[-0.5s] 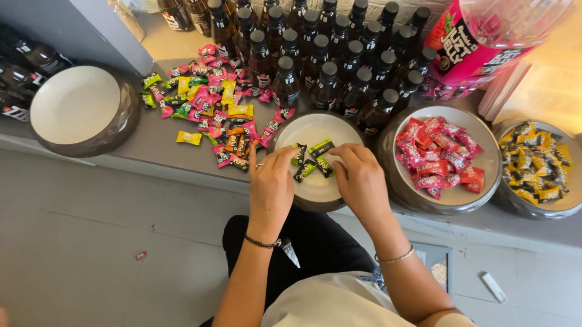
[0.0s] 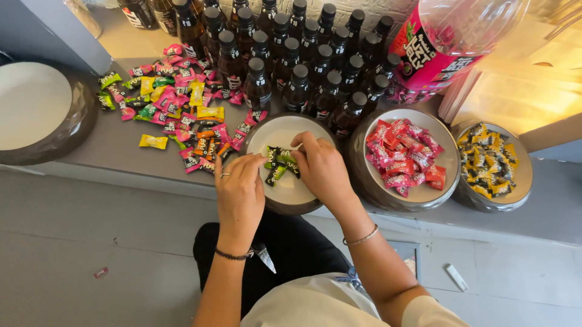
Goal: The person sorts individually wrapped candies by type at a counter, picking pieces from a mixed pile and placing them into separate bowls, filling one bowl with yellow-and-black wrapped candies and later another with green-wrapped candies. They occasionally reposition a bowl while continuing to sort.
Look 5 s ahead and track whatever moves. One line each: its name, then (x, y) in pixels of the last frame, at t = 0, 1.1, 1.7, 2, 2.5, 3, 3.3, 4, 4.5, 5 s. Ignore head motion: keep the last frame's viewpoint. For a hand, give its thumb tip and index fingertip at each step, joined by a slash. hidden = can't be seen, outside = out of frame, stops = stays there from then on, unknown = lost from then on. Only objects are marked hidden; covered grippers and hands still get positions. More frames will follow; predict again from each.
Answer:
lime green and black wrapped candy: (178, 143) (182, 143) (254, 155) (277, 140) stops
green and black wrapped candy: (106, 101) (106, 101) (106, 101) (106, 101) (114, 120) (119, 131) (238, 155) (288, 154) stops
left hand: (257, 173)/(264, 157) (175, 147)/(175, 135) (247, 163)/(238, 152) (241, 160)/(237, 148) (121, 118)/(115, 99) (119, 134)/(116, 127) (224, 158)/(222, 154) (128, 99)/(131, 87) (146, 98)/(137, 87) (113, 82)/(103, 80)
right hand: (295, 153)/(296, 145) (293, 157)/(293, 152) (276, 167)/(275, 153) (291, 153)/(295, 141) (300, 156)/(299, 148) (302, 154)/(301, 148) (295, 162)/(295, 154) (291, 169)/(291, 154) (291, 164)/(288, 156) (298, 162)/(301, 149)

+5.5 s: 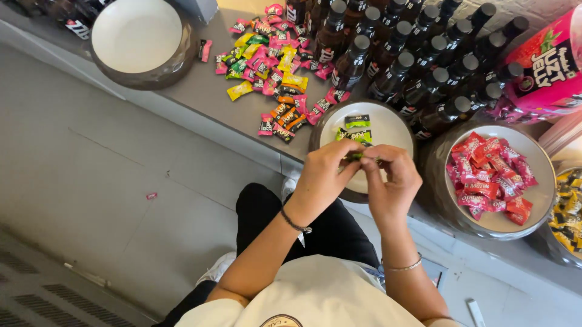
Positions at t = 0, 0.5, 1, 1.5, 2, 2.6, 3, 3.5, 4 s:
black and green wrapped candy: (230, 58) (230, 58) (225, 54) (221, 50) (343, 146) (350, 149) stops
green and black wrapped candy: (238, 51) (238, 51) (238, 51) (238, 51) (238, 51) (238, 51) (228, 53) (347, 150) (352, 157)
left hand: (360, 162)/(360, 146) (348, 144)/(354, 127) (230, 66)/(228, 51) (223, 54)/(214, 37) (330, 146)/(327, 132) (260, 71)/(264, 63) (226, 56)/(226, 45) (342, 148)/(341, 130) (226, 86)/(221, 72)
right hand: (366, 156)/(373, 148) (382, 142)/(379, 134) (367, 150)/(368, 142) (364, 148)/(365, 142) (351, 155)/(356, 143) (361, 150)/(365, 146) (359, 151)/(361, 145) (372, 150)/(376, 140) (368, 151)/(370, 145)

